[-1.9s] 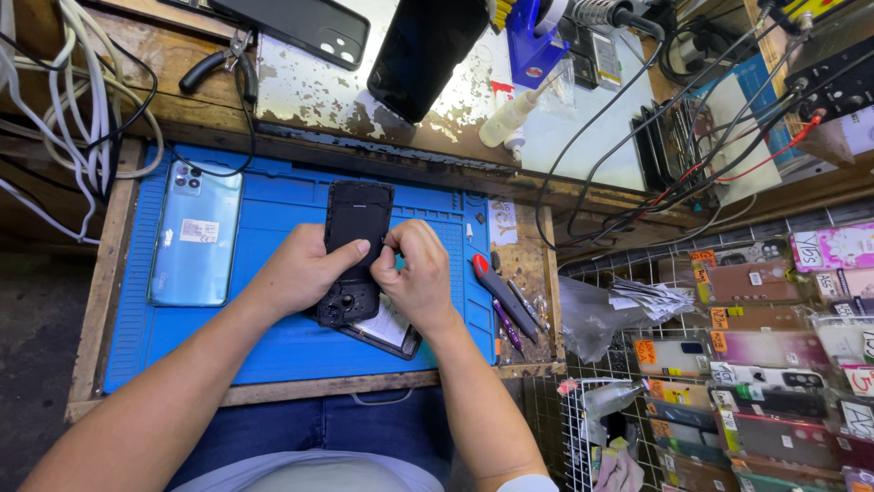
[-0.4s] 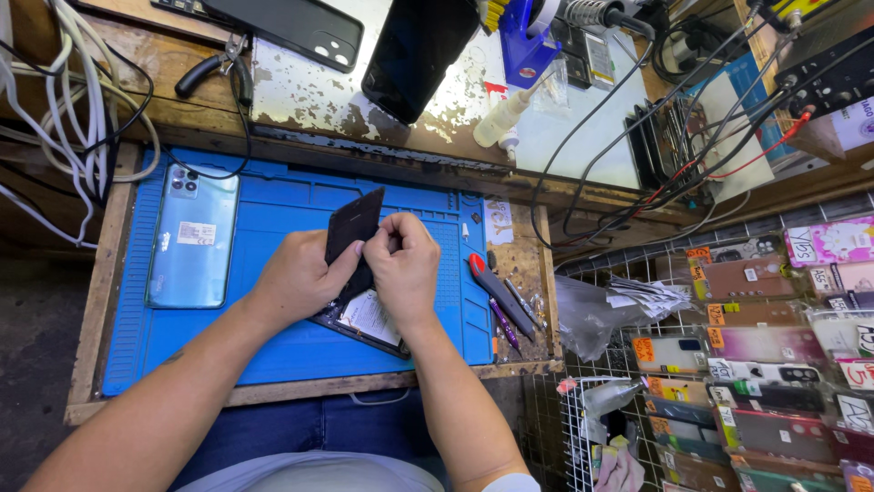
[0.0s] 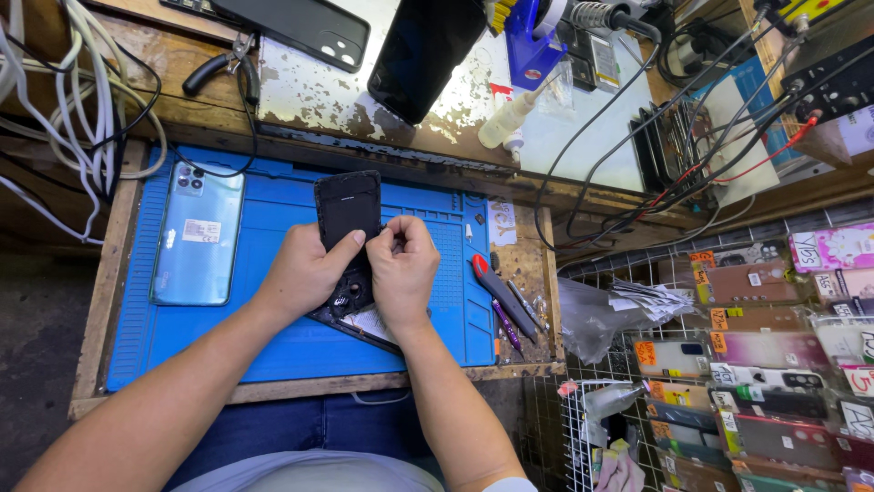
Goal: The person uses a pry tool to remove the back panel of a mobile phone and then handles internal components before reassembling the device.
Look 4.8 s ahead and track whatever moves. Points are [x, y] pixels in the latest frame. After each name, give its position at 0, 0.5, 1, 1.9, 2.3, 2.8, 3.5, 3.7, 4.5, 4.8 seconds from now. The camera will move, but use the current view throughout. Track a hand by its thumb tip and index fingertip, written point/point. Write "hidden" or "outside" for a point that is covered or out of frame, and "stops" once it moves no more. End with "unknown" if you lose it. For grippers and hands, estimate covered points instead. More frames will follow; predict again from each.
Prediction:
phone back panel: [350, 239] [343, 233] [353, 239] [321, 210] [343, 236] [358, 242] [338, 219] [335, 218] [343, 231] [346, 232]
thin metal pry tool: hidden [381, 244] [386, 249] [432, 309] [377, 259] [382, 251] [390, 240] [388, 242] hidden hidden
left hand: [358, 235]/[356, 246] [354, 229]/[357, 240] [363, 240]/[355, 251] [333, 208]/[338, 215] [355, 236]/[348, 248] [365, 251]/[354, 256] [352, 226]/[352, 236] [348, 221]/[349, 234] [355, 237]/[347, 242] [358, 238]/[347, 244]
right hand: [382, 230]/[384, 232] [390, 243]/[388, 239] [397, 248]/[396, 251] [437, 302]/[436, 304] [382, 253]/[379, 248] [377, 246]/[382, 245] [386, 237]/[385, 238] [385, 241]/[385, 241] [371, 235]/[373, 230] [372, 231]/[379, 233]

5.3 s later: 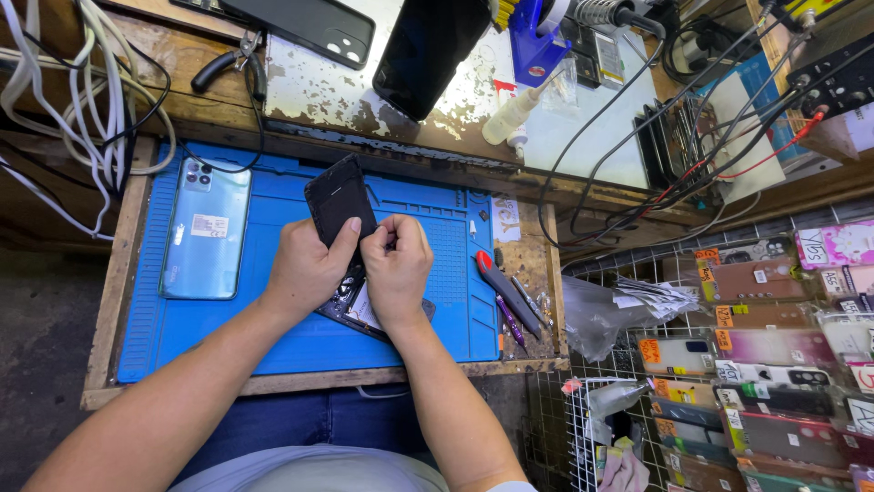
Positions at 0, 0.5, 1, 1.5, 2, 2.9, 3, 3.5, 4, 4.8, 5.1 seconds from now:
phone back panel: [341, 216] [345, 210] [338, 208] [339, 208] [331, 203] [356, 222] [351, 216] [326, 198] [319, 188] [337, 200] [350, 206]
thin metal pry tool: hidden hidden [399, 233] [427, 238] hidden hidden hidden [400, 210] hidden hidden hidden
left hand: [356, 223]/[353, 236] [355, 213]/[354, 225] [349, 210]/[353, 221] [348, 207]/[350, 217] [341, 203]/[340, 211] [365, 230]/[356, 238] [362, 225]/[354, 235] [342, 203]/[347, 213] [339, 196]/[345, 189] [355, 221]/[359, 222] [355, 224]/[349, 223]
right hand: [378, 228]/[383, 228] [386, 228]/[390, 228] [399, 228]/[396, 230] [447, 236]/[443, 240] [512, 260]/[507, 263] [378, 224]/[383, 226] [381, 223]/[386, 225] [407, 217]/[401, 208] [414, 206]/[415, 205] [384, 211]/[386, 206] [375, 224]/[383, 217]

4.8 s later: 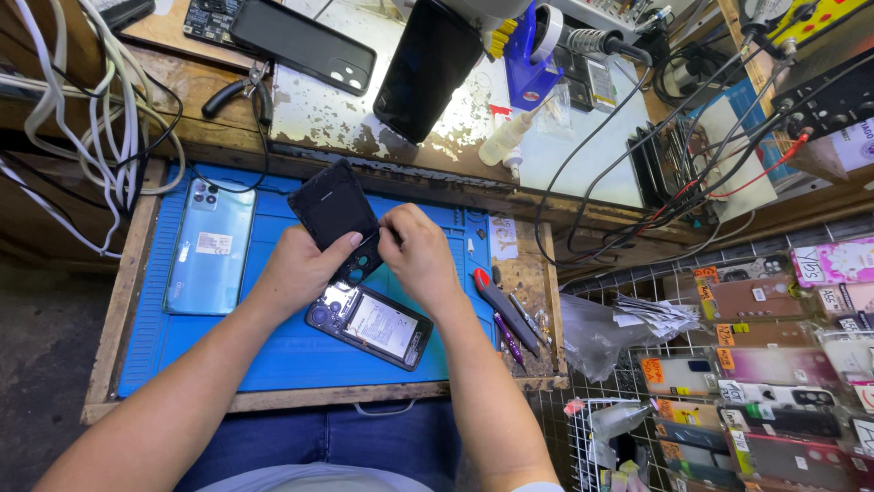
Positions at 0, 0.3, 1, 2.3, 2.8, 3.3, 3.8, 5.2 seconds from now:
phone back panel: [339, 219] [351, 225] [336, 215] [350, 196] [350, 203] [362, 211] [337, 192] [384, 273]
left hand: [356, 239]/[360, 240] [356, 242]/[350, 241] [345, 226]/[343, 222] [346, 229]/[336, 210] [356, 237]/[354, 212] [356, 244]/[344, 230] [348, 228]/[344, 205] [370, 299]/[380, 286]
right hand: [384, 230]/[386, 225] [375, 243]/[383, 236] [388, 228]/[388, 227] [388, 227]/[382, 228] [376, 221]/[371, 220] [374, 223]/[374, 227] [387, 230]/[383, 229] [429, 239]/[429, 231]

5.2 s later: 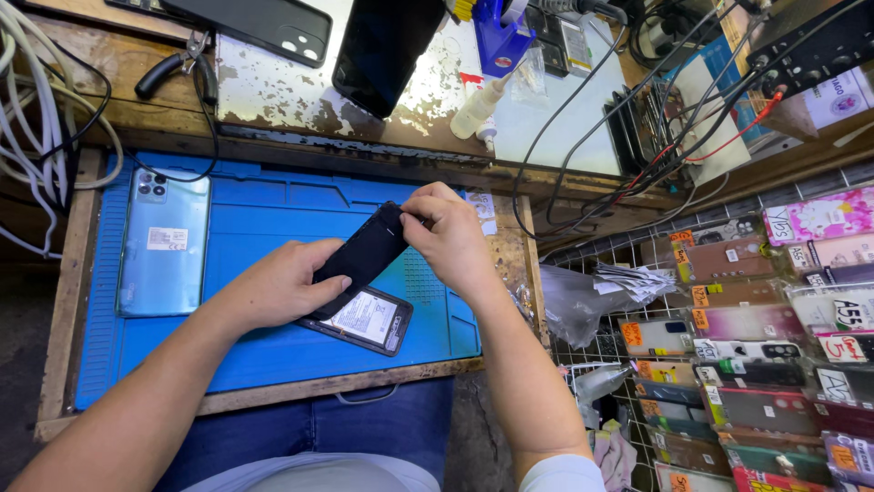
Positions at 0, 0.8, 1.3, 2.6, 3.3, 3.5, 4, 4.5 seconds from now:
phone back panel: [359, 257] [342, 283] [339, 288] [337, 269] [380, 256] [420, 230] [442, 224] [439, 234]
left hand: [347, 285]/[357, 271] [353, 251]/[367, 244] [357, 262]/[357, 264] [341, 240]/[356, 230] [386, 246]/[392, 220] [210, 213]/[211, 175] outside outside
right hand: [404, 219]/[403, 211] [386, 218]/[383, 212] [368, 232]/[371, 225] [495, 220]/[495, 212] [404, 265]/[404, 242] [436, 246]/[438, 225] [459, 235]/[457, 223] [455, 244]/[452, 230]

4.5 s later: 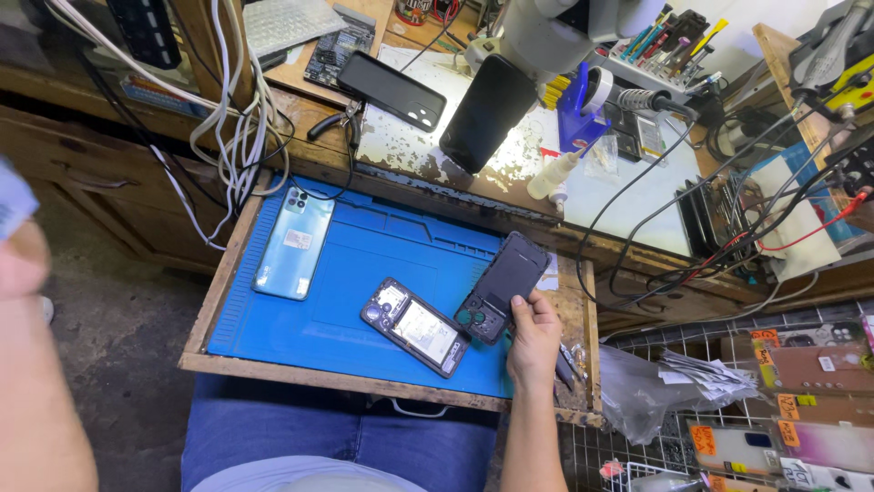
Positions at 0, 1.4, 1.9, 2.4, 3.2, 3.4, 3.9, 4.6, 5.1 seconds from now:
phone back panel: [503, 287] [493, 320] [495, 318] [493, 317] [447, 287] [433, 285] [418, 291] [437, 269] [413, 257]
blue 1000 banknote: [12, 198] hidden [311, 78] [315, 84] [328, 97] stops
right hand: [516, 298]/[515, 286] [505, 331]/[505, 318] [505, 331]/[504, 319] [504, 329]/[504, 318] [469, 300]/[463, 288] [455, 296]/[449, 288] [466, 275]/[464, 272] [465, 260]/[460, 263] [476, 274]/[472, 272]

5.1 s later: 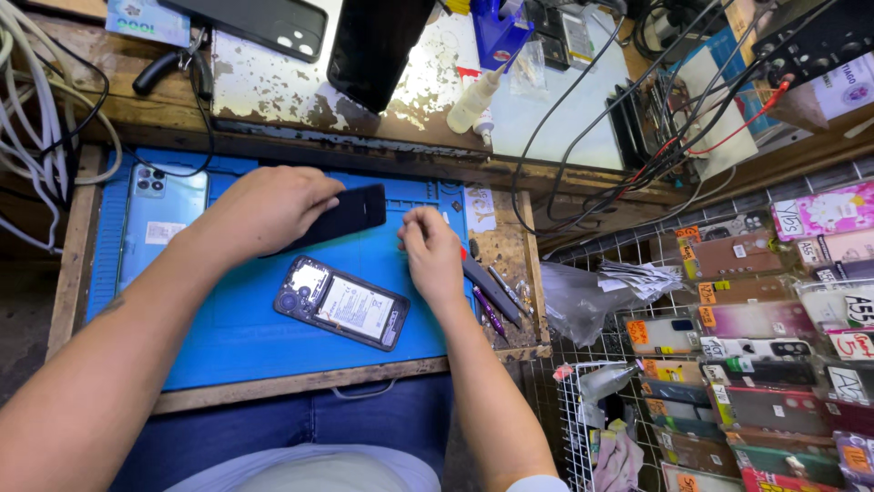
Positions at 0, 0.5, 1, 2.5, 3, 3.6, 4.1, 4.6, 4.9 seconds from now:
phone back panel: [332, 219] [341, 237] [340, 238] [341, 240] [339, 239] [335, 230] [333, 223] [336, 297] [338, 293]
left hand: [333, 210]/[337, 197] [344, 244]/[341, 220] [348, 261]/[348, 220] [347, 263]/[349, 219] [349, 259]/[349, 217] [315, 238]/[322, 203] [321, 234]/[323, 195] [315, 341]/[333, 322] [307, 340]/[325, 325]
right hand: [408, 223]/[404, 221] [403, 289]/[402, 276] [383, 271]/[385, 269] [418, 263]/[421, 255] [500, 250]/[502, 247] [505, 299]/[499, 295] [512, 309]/[509, 300] [417, 325]/[421, 303] [364, 341]/[375, 286]

